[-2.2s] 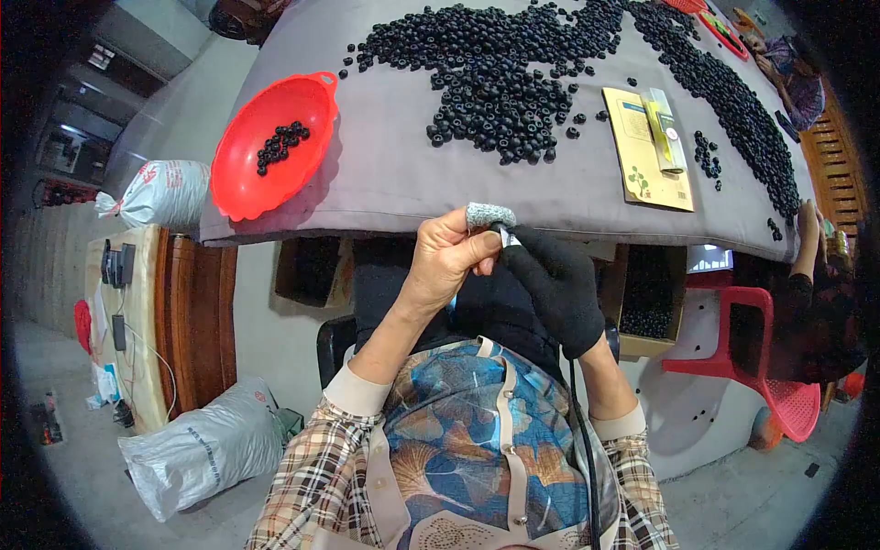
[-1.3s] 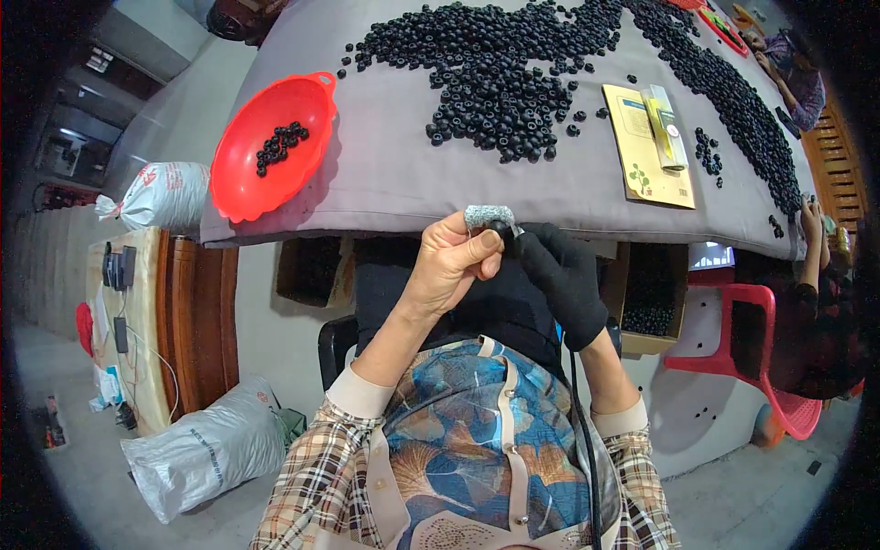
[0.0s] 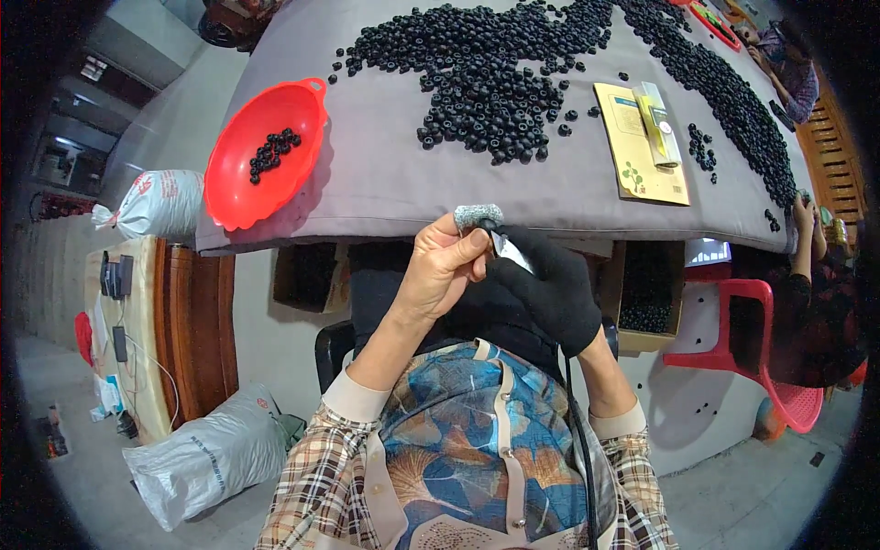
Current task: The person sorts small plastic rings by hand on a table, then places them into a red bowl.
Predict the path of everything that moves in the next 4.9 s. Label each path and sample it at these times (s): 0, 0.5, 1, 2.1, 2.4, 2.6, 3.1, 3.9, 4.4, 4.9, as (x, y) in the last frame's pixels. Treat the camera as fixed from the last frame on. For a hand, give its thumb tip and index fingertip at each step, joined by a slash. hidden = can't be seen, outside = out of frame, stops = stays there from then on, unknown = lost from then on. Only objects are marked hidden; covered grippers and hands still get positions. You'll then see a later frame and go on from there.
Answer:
small metal trimming knife: (510, 252) (503, 247) (503, 246) (534, 207) (524, 211) (523, 213) (526, 215) (521, 225) (519, 231) (513, 239)
black plastic ring: (488, 225) (488, 230) (488, 231) hidden hidden hidden (281, 173) stops
left hand: (481, 228)/(491, 217) (482, 236)/(493, 223) (483, 238)/(493, 226) (408, 214)/(415, 199) (254, 153)/(251, 138) (359, 164)/(355, 147) (438, 143)/(425, 138) (491, 230)/(505, 238) (498, 242)/(509, 243) (489, 242)/(496, 238)
right hand: (497, 285)/(495, 236) (492, 307)/(491, 251) (491, 307)/(491, 251) (536, 225)/(522, 216) (529, 226)/(515, 222) (525, 241)/(515, 219) (529, 246)/(517, 222) (509, 236)/(504, 240) (503, 238)/(498, 251) (493, 242)/(488, 244)

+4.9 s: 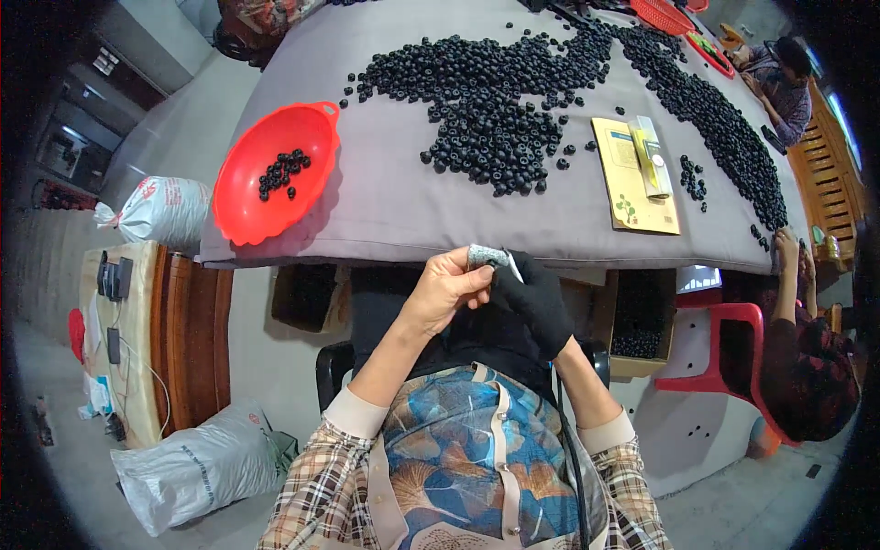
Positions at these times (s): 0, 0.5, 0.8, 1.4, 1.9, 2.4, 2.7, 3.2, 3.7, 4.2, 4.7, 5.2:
small metal trimming knife: (514, 267) (505, 267) (514, 269) (516, 272) (518, 256) (497, 277) (496, 278) (497, 278) (494, 276) (494, 275) (492, 272) (495, 268)
left hand: (491, 269)/(498, 266) (495, 287)/(499, 290) (485, 268)/(492, 267) (495, 285)/(499, 291) (483, 262)/(491, 254) stops
right hand: (495, 269)/(490, 271) (496, 274)/(491, 272) (494, 277)/(488, 266) (500, 277)/(492, 285) (504, 303)/(512, 261) (498, 302)/(494, 271) (501, 301)/(498, 269) (498, 318)/(495, 276) (497, 320)/(490, 282) (496, 322)/(490, 281) (493, 325)/(491, 282) (493, 323)/(495, 273)

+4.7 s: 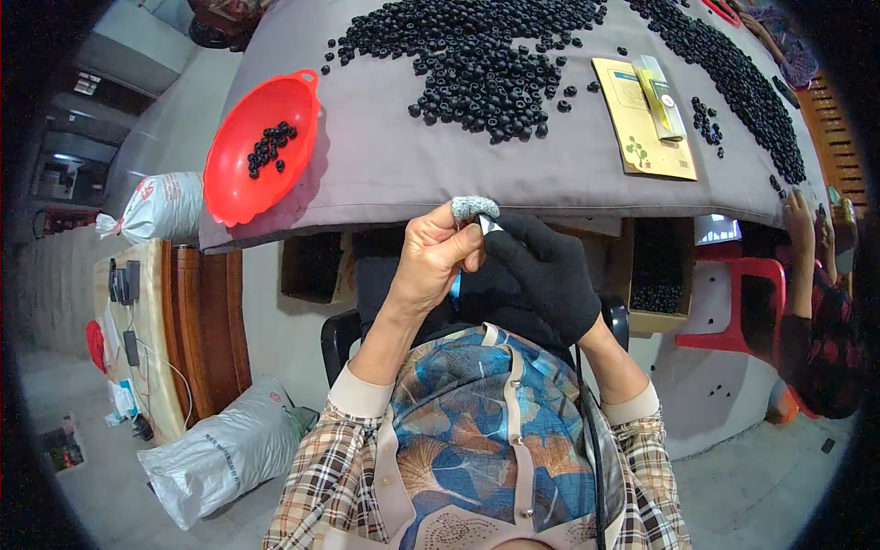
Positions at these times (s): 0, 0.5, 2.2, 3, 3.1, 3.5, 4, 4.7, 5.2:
small metal trimming knife: (490, 225) (492, 220) (501, 211) (492, 216) (492, 217) (495, 216) (516, 202) (504, 210) (501, 224)
black plastic ring: hidden hidden hidden (415, 108) (415, 109) (424, 148) hidden hidden (485, 212)
left hand: (482, 225)/(494, 212) (478, 222)/(490, 211) (293, 146)/(288, 130) (422, 116)/(409, 112) (422, 117)/(409, 112) (428, 158)/(423, 149) (503, 228)/(508, 216) (497, 241)/(504, 240) (480, 219)/(489, 208)
right hand: (495, 283)/(489, 237) (496, 281)/(492, 226) (508, 227)/(505, 217) (499, 232)/(498, 220) (499, 232)/(497, 220) (500, 231)/(498, 221) (510, 214)/(505, 220) (501, 220)/(498, 235) (498, 269)/(494, 227)

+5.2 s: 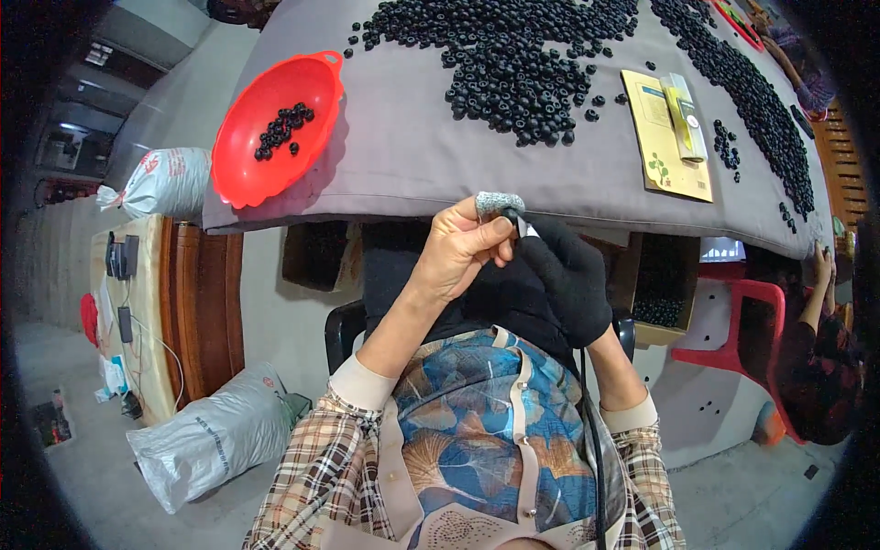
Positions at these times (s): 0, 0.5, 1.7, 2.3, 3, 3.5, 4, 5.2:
right hand: (518, 275)/(520, 232) (522, 263)/(519, 228) (521, 264)/(517, 232) (517, 280)/(517, 237) (516, 289)/(517, 239) (515, 295)/(514, 244) (516, 291)/(513, 241) (513, 286)/(511, 234)

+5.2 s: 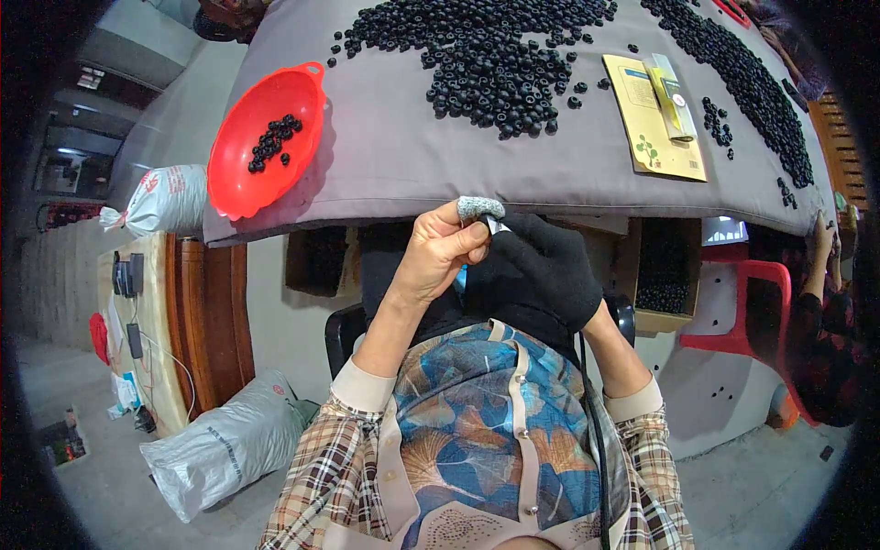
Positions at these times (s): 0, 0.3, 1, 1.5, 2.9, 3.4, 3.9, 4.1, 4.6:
small metal trimming knife: (496, 227) (500, 219) (531, 214) (536, 212) (541, 204) (548, 200) (538, 201) (536, 205) (529, 198)
black plastic ring: hidden hidden hidden hidden (513, 124) (507, 186) (503, 189) (501, 190) (497, 194)
left hand: (482, 226)/(494, 211) (484, 225)/(494, 209) (509, 233)/(517, 223) (441, 205)/(451, 202) (511, 138)/(504, 127) (505, 182)/(513, 180) (517, 208)/(527, 209) (513, 208)/(523, 208) (491, 199)/(500, 192)
right hand: (501, 279)/(494, 228) (502, 259)/(495, 228) (511, 215)/(503, 240) (516, 222)/(509, 219) (519, 212)/(513, 211) (526, 203)/(517, 206) (522, 204)/(513, 224) (522, 205)/(513, 227) (527, 219)/(521, 202)

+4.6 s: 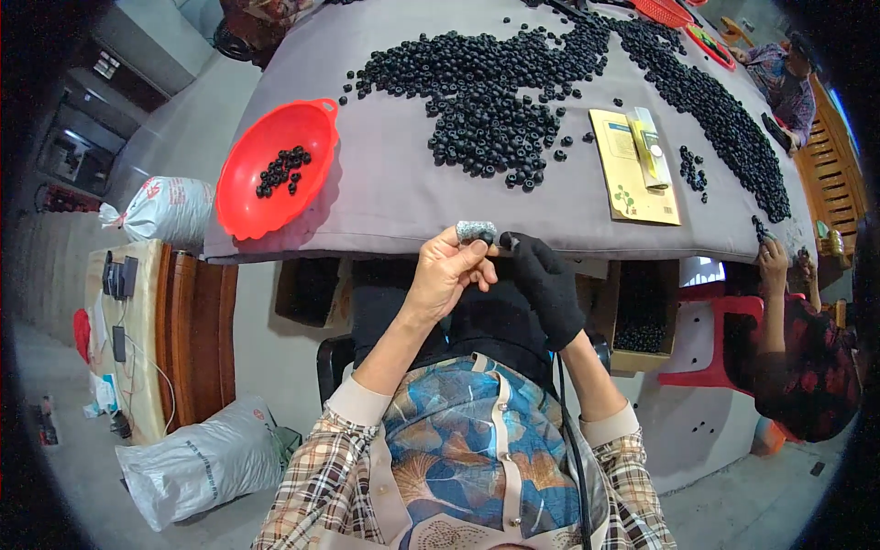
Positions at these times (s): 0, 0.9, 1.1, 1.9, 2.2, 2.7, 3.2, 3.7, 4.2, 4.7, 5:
small metal trimming knife: (514, 242) (497, 256) (497, 256) (495, 257) (494, 257) (496, 252) (493, 259) (496, 257) stops
left hand: (480, 242)/(489, 236) (484, 248)/(492, 243) (485, 249)/(493, 244) (487, 259)/(498, 248) (485, 258)/(499, 250) (486, 255)/(498, 247) (480, 252)/(492, 244) (482, 259)/(493, 248) (287, 160)/(285, 146) (442, 166)/(432, 154) (446, 163)/(435, 151)
right hand: (511, 261)/(506, 246) (499, 279)/(494, 254) (499, 280)/(497, 253) (496, 299)/(495, 264) (493, 307)/(493, 261) (494, 300)/(496, 261) (492, 305)/(491, 259) (497, 280)/(493, 256) (498, 269)/(497, 258) stops

